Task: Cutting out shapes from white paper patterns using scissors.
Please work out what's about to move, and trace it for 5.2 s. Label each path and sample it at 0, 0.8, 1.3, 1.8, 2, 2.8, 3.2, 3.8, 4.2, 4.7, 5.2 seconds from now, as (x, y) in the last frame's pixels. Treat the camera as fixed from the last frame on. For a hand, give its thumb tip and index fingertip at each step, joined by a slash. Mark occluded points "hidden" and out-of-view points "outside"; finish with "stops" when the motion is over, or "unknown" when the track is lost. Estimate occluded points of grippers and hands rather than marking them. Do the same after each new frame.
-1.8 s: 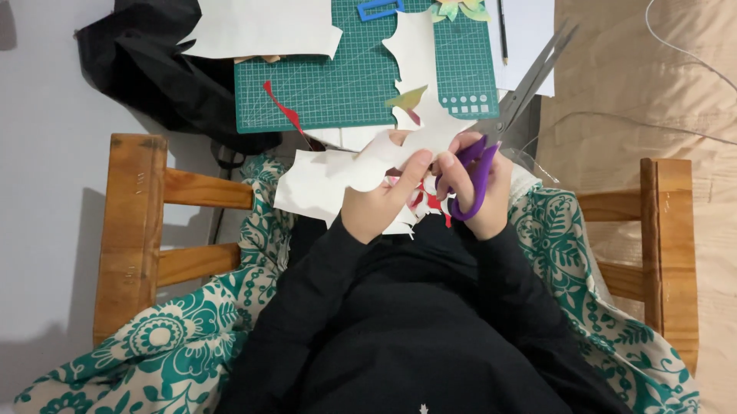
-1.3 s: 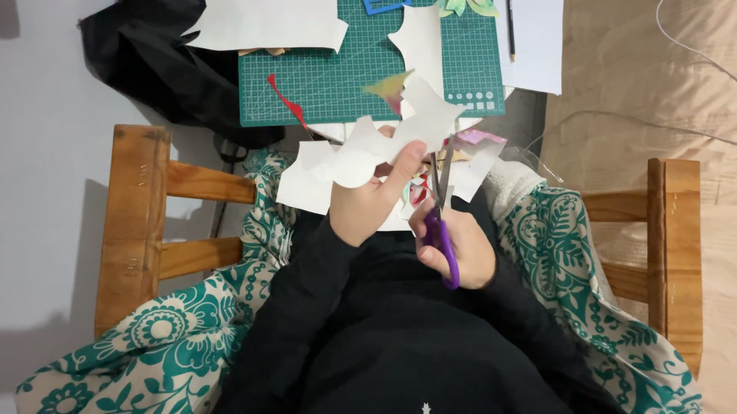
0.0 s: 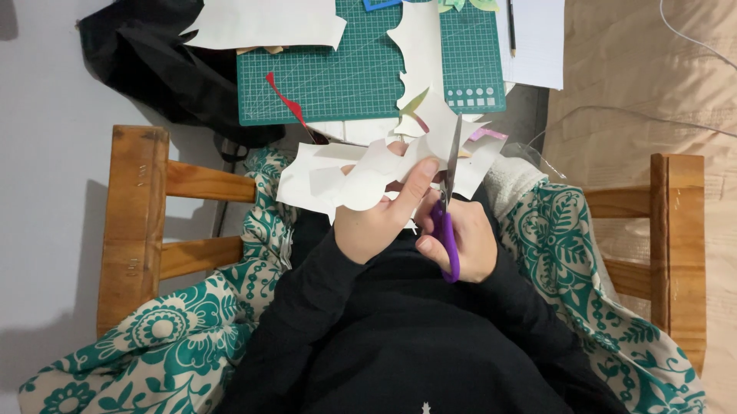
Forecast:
white butterfly pattern piece: (415, 149) (420, 127) (433, 123) (438, 129) (438, 130) (438, 129) (441, 132) (438, 129) (435, 134) (430, 138) (426, 136)
left hand: (424, 171)/(410, 151) (437, 161)/(423, 180) (435, 158)/(386, 179) (432, 161)/(421, 179) (439, 164)/(398, 184) (437, 166)/(393, 184) (442, 169)/(400, 187) (441, 166)/(430, 175) (445, 168)/(428, 191) (438, 170)/(422, 195) (431, 168)/(420, 187)
right hand: (414, 243)/(426, 230) (414, 239)/(429, 232) (435, 251)/(444, 230) (435, 260)/(440, 233) (434, 257)/(441, 234) (433, 257)/(449, 239) (431, 261)/(442, 236) (428, 254)/(442, 235) (430, 254)/(420, 239) (425, 249)/(409, 240) (428, 252)/(423, 247)

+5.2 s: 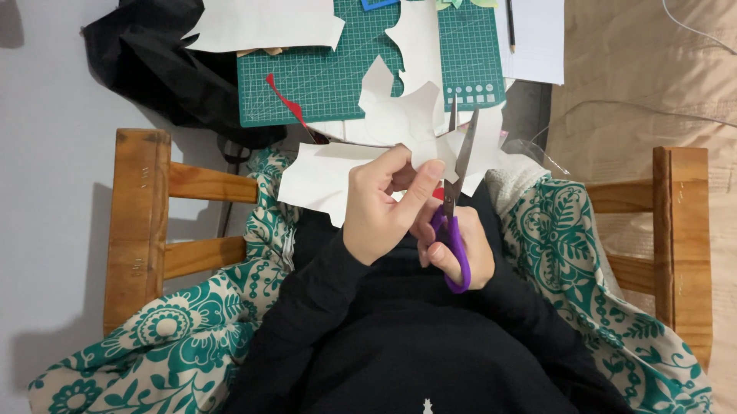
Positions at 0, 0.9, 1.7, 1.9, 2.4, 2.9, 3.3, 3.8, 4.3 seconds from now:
white butterfly pattern piece: (426, 136) (428, 133) (436, 134) (437, 135) (442, 134) (448, 137) (449, 136) (453, 139) (461, 139)
left hand: (431, 168)/(420, 186) (441, 163)/(409, 94) (441, 176)/(404, 93) (441, 175)/(404, 88) (439, 165)/(409, 81) (445, 168)/(425, 80) (442, 172)/(428, 78) (446, 174)/(440, 86) (444, 178)/(444, 83)
right hand: (429, 251)/(425, 246) (434, 244)/(436, 243) (441, 250)/(439, 239) (439, 249)/(444, 243) (438, 250)/(448, 246) (440, 247)/(448, 239) (441, 250)/(453, 242) stops

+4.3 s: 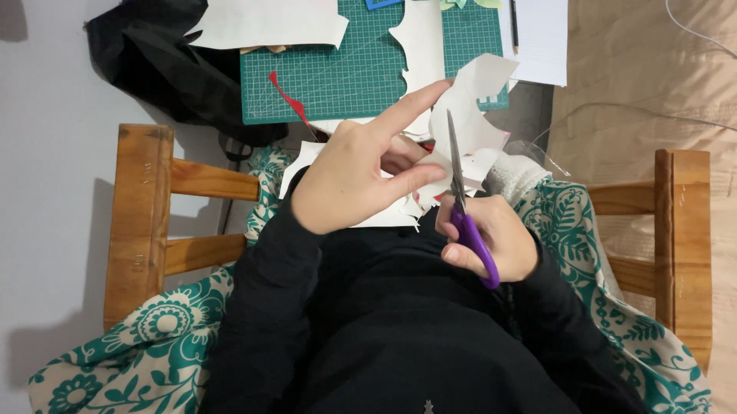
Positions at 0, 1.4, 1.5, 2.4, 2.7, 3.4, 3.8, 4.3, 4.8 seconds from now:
purple-handled scissors: (459, 200) (457, 199) (457, 199) (455, 195) (449, 196) (450, 214) (449, 214) stops
white butterfly pattern piece: (461, 138) (459, 151) (460, 151) (458, 147) (452, 148) (447, 153) stops
left hand: (444, 177)/(444, 82) (437, 180)/(461, 98) (438, 181)/(462, 100) (439, 164)/(419, 136) (435, 157)/(433, 151) (438, 165)/(432, 163) (438, 154)/(432, 159) (441, 161)/(436, 165) (440, 159)/(433, 166)
right hand: (440, 250)/(456, 241) (446, 253)/(470, 239) (445, 254)/(472, 240) (438, 243)/(461, 238) (423, 242)/(440, 232) (417, 238)/(430, 233) stops

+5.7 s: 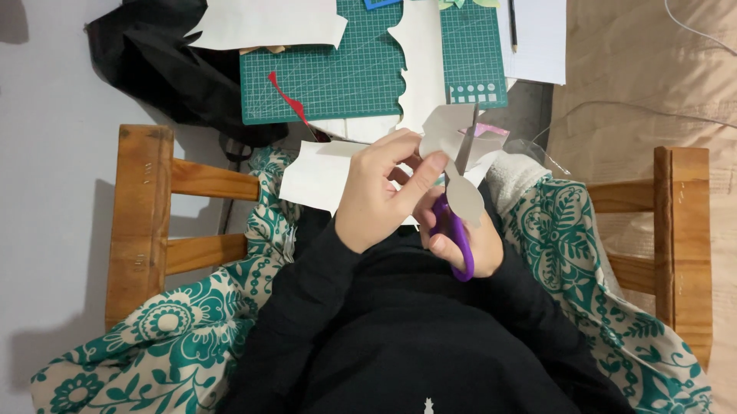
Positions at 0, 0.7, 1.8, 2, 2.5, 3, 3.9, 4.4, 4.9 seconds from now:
purple-handled scissors: (448, 200) (450, 191) (459, 177) (460, 177) (458, 183) (455, 183) (444, 188) (449, 184) (452, 187)
white butterfly pattern piece: (453, 155) (450, 152) (447, 153) (447, 153) (450, 162) (447, 162) (429, 151) (438, 158) (437, 160)
left hand: (441, 155)/(431, 169) (439, 157)/(432, 174) (442, 159)/(426, 180) (440, 161)/(426, 180) (440, 158)/(431, 176) (439, 157)/(431, 171) (421, 138)/(407, 164) (431, 149)/(417, 176) (429, 151)/(412, 177)
right hand: (429, 241)/(425, 225) (424, 236)/(420, 238) (432, 239)/(431, 233) (431, 238)/(436, 237) (427, 245)/(429, 234) (427, 239)/(436, 244) (419, 242)/(426, 228) (428, 234)/(432, 226) (431, 239)/(444, 233)

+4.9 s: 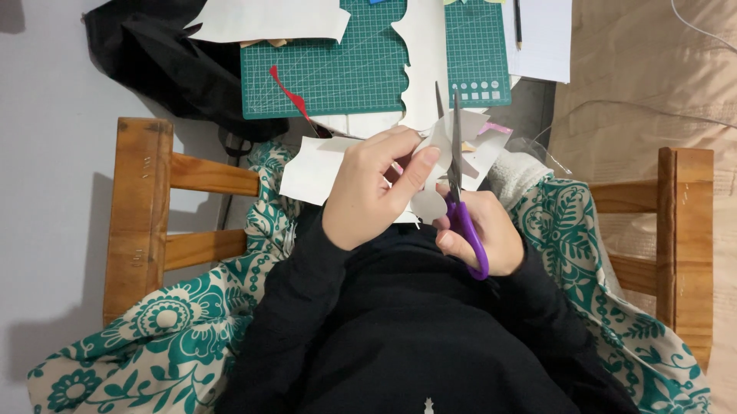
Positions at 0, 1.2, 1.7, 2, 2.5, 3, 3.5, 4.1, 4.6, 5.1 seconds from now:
white butterfly pattern piece: (441, 159) (437, 171) (439, 183) (436, 186) (430, 193) (431, 187) (447, 186) (443, 187) (426, 162) (409, 171)
left hand: (433, 149)/(416, 175) (438, 151)/(428, 175) (441, 159)/(432, 185) (439, 161)/(432, 187) (441, 164)/(429, 188) (439, 159)/(438, 169) (447, 155)/(451, 165) (446, 152)/(448, 167) (440, 148)/(442, 149) (425, 155)/(429, 155)
right hand: (433, 238)/(447, 232) (433, 243)/(451, 233) (445, 253)/(454, 230) (444, 250)/(459, 230) (447, 252)/(467, 236) (446, 248)/(466, 236) (427, 233)/(423, 250) (420, 220)/(428, 249) (430, 234)/(441, 229) (445, 234)/(464, 225)

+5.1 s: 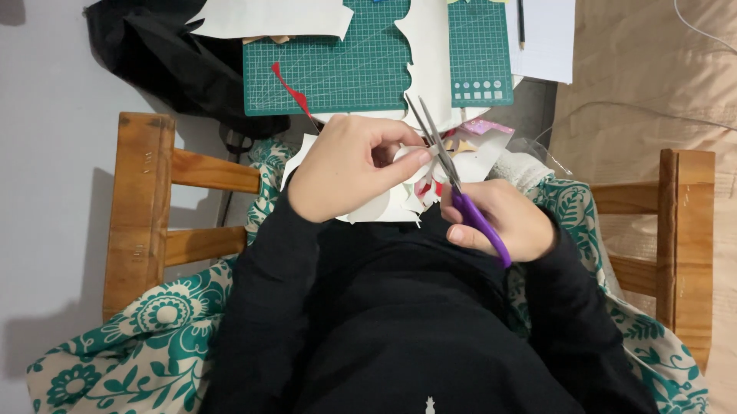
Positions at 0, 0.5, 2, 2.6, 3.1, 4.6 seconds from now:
purple-handled scissors: (453, 179) (455, 184) outside (469, 43) (476, 150) (510, 160)
white butterfly pattern piece: (412, 167) (401, 167) outside outside stops
long white scalloped paper strip: (428, 58) (428, 58) (428, 58) (429, 66) (417, 78) (405, 104)
left hand: (425, 153)/(428, 154) (421, 158)/(424, 158) (386, 158)/(382, 143) (411, 159)/(404, 143) (430, 138)/(429, 122) (430, 168)/(409, 155)
right hand: (443, 232)/(462, 224) (444, 237)/(471, 233) outside (436, 69)/(456, 61) (437, 141)/(452, 151) (448, 187)/(472, 184)

